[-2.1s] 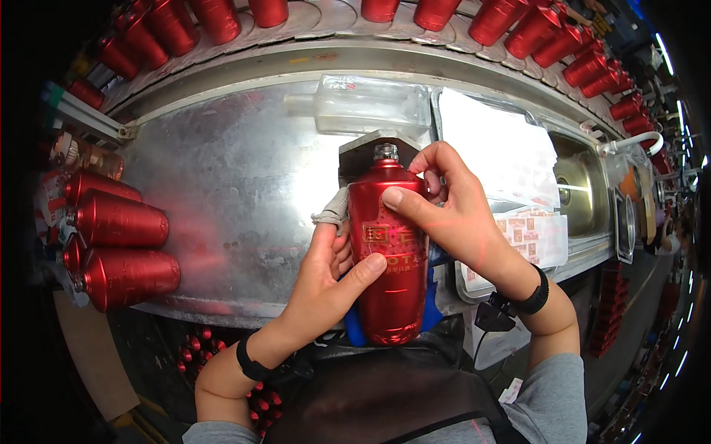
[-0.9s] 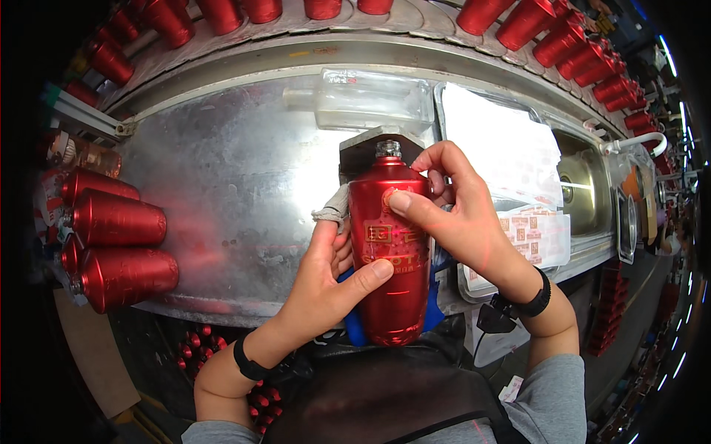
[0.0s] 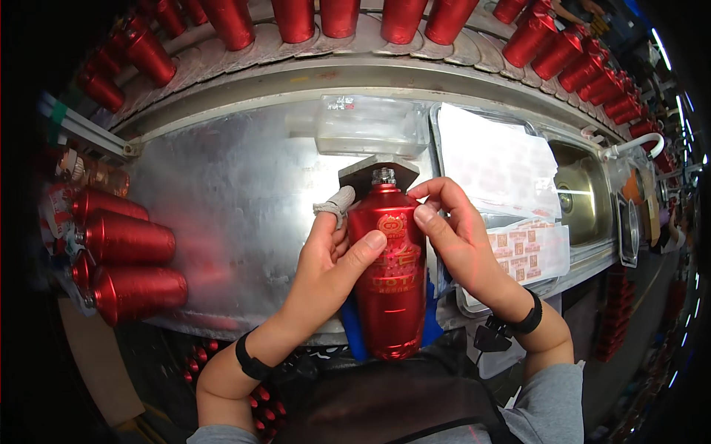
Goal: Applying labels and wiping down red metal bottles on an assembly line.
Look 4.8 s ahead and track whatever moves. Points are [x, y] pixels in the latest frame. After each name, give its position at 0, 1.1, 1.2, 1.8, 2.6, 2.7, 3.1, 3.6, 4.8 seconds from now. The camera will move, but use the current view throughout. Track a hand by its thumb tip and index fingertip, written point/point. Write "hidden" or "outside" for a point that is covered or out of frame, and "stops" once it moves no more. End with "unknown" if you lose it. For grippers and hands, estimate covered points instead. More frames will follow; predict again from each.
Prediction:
left hand: [381, 237]/[353, 194] [375, 230]/[358, 191] [376, 230]/[358, 191] [373, 222]/[362, 188] stops
right hand: [415, 211]/[415, 196] [390, 225]/[409, 199] [390, 224]/[409, 199] [403, 213]/[406, 197] [406, 206]/[406, 198] [406, 209]/[406, 198] [390, 222]/[407, 196] [402, 250]/[409, 199] [412, 257]/[411, 195]

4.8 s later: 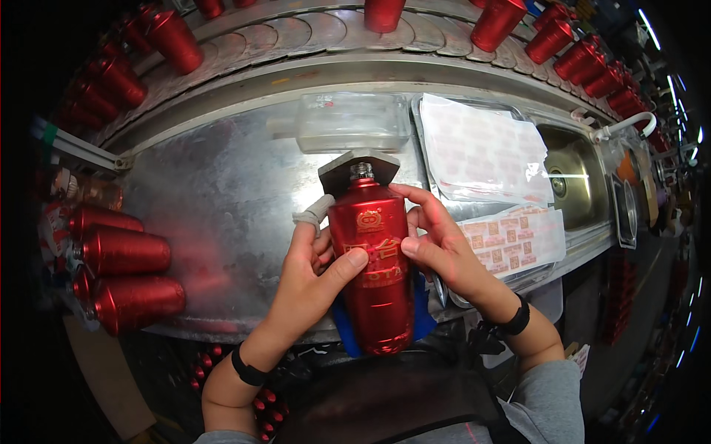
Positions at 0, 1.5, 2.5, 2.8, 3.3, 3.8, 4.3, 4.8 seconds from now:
right hand: [397, 251]/[395, 189] [410, 230]/[395, 188] [392, 278]/[404, 197] [395, 269]/[406, 195] [397, 271]/[405, 199] [405, 264]/[407, 199] [391, 274]/[405, 200] [388, 277]/[406, 199]

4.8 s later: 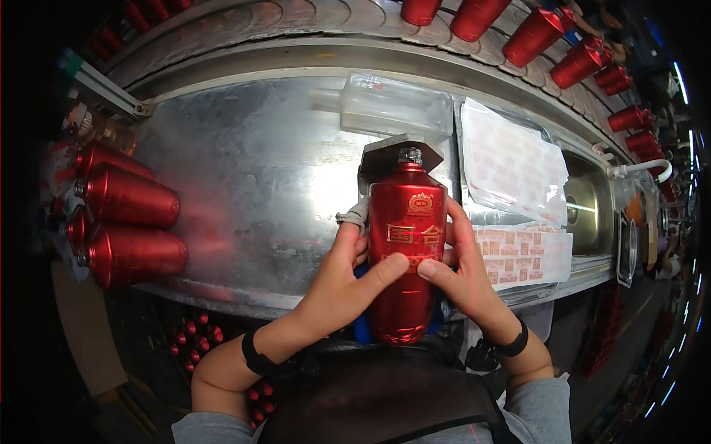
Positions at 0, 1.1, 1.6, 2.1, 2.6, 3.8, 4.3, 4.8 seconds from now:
blue squeegee card: hidden hidden [482, 232] [466, 168] [476, 207] [448, 262] [473, 254] [455, 238]
left hand: [404, 260]/[380, 214] [412, 230]/[373, 178] [410, 271]/[380, 206] [406, 271]/[383, 218] [406, 271]/[377, 208] [387, 253]/[377, 213] [393, 251]/[378, 210] [396, 264]/[370, 201]
right hand: [417, 265]/[440, 193] [427, 226]/[428, 191] [488, 208]/[476, 198] [450, 177]/[462, 155] [446, 223]/[448, 202] [447, 258]/[460, 252] [465, 234]/[477, 236] [465, 219]/[477, 219]

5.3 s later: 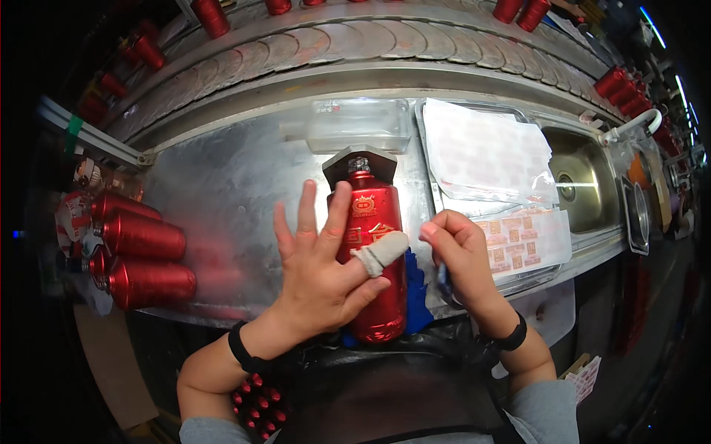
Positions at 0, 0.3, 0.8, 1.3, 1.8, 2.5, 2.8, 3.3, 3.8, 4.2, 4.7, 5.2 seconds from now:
blue squeegee card: [446, 282] [440, 280] [429, 277] [419, 273] [429, 268] [392, 301] [360, 311] [392, 312] [535, 260] [484, 216] [480, 196] [554, 234]
left hand: [384, 278]/[382, 242] [346, 275]/[345, 232] [342, 265]/[346, 229] [381, 271]/[386, 239] [361, 263]/[363, 232] [358, 280]/[323, 220] [371, 302]/[313, 222] [352, 261]/[321, 207] [349, 260]/[320, 205] [346, 260]/[317, 211] stops
right hand: [420, 230]/[423, 232] [384, 229]/[406, 222] [389, 228]/[408, 220] [403, 225]/[408, 221] [420, 220]/[413, 222] [409, 304]/[392, 297] [385, 322]/[363, 309] [398, 310]/[389, 298] [535, 228]/[540, 227] [470, 183]/[475, 173] [473, 164]/[478, 155] [559, 202]/[557, 188]

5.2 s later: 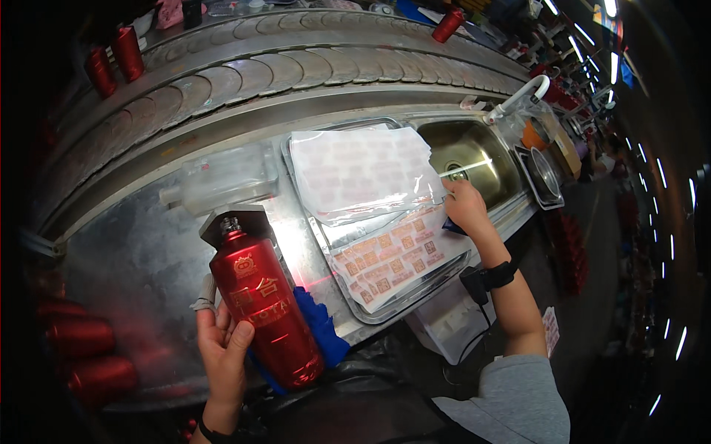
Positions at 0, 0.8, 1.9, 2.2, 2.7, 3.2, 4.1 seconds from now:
blue squeegee card: [453, 225] [448, 214] [497, 164] [583, 255] [517, 252] [449, 248] hidden
white backing paper sheet: [364, 171] [364, 170] [430, 122] [523, 222] hidden hidden hidden
left hand: [248, 321]/[213, 276] [248, 321]/[213, 275] [249, 319]/[216, 275] [246, 317]/[219, 272] [245, 311]/[224, 270] [244, 316]/[218, 274] [258, 344]/[222, 295]
right hand: [450, 195]/[446, 182] [442, 186]/[440, 176] [521, 109]/[516, 111] [599, 231]/[603, 234] [513, 277]/[516, 272] [436, 225]/[456, 208] [290, 363]/[285, 333]

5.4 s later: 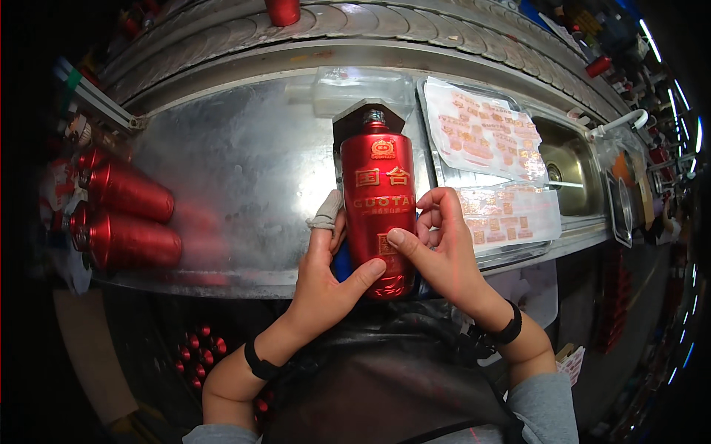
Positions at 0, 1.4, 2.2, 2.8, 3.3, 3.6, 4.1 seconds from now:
left hand: [382, 262]/[336, 192] [381, 245]/[338, 187] [379, 228]/[344, 181] [382, 246]/[341, 188] [379, 240]/[346, 187] [378, 240]/[341, 187] [377, 259]/[337, 194]
right hand: [390, 233]/[418, 205] [393, 249]/[413, 211] [393, 236]/[411, 214] [389, 266]/[410, 214] [392, 241]/[409, 215] [392, 239]/[407, 216] [394, 262]/[405, 214]

